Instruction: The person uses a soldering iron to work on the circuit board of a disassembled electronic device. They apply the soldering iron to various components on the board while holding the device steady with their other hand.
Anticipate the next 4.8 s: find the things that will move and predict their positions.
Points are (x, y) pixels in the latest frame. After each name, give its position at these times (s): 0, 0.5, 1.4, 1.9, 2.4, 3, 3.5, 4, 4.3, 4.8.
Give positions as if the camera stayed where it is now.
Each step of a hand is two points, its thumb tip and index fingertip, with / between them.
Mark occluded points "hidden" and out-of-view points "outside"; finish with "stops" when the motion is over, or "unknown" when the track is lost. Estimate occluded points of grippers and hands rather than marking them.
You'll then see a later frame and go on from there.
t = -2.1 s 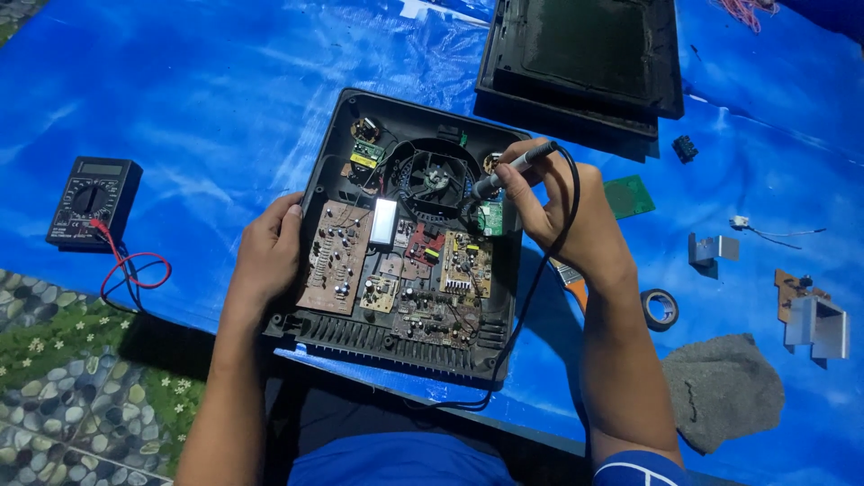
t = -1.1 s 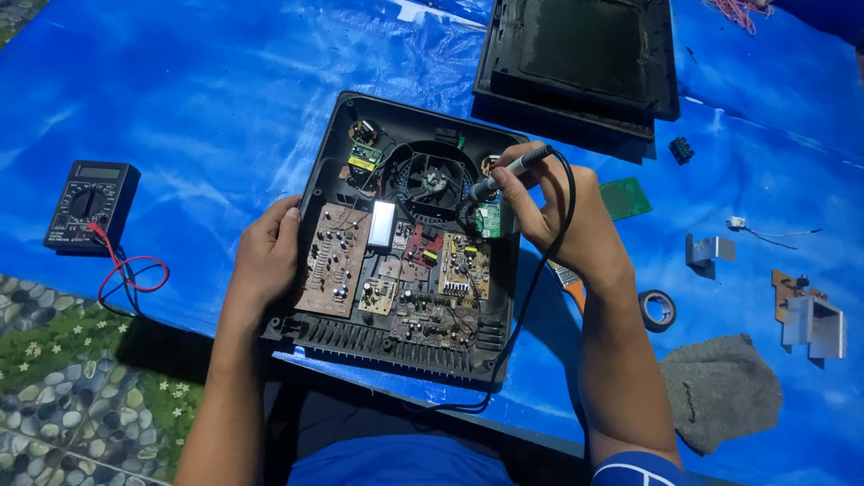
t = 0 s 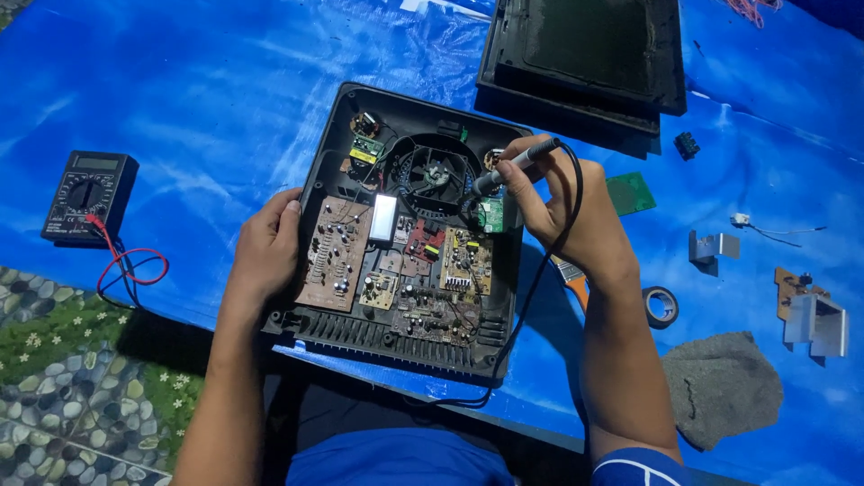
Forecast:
grey corded soldering iron: (514, 165) (526, 161) (553, 140) (552, 140) stops
right hand: (499, 162)/(504, 156) (520, 155)/(521, 147) (561, 121)/(561, 126) (559, 121)/(557, 126) (555, 121)/(555, 127) stops

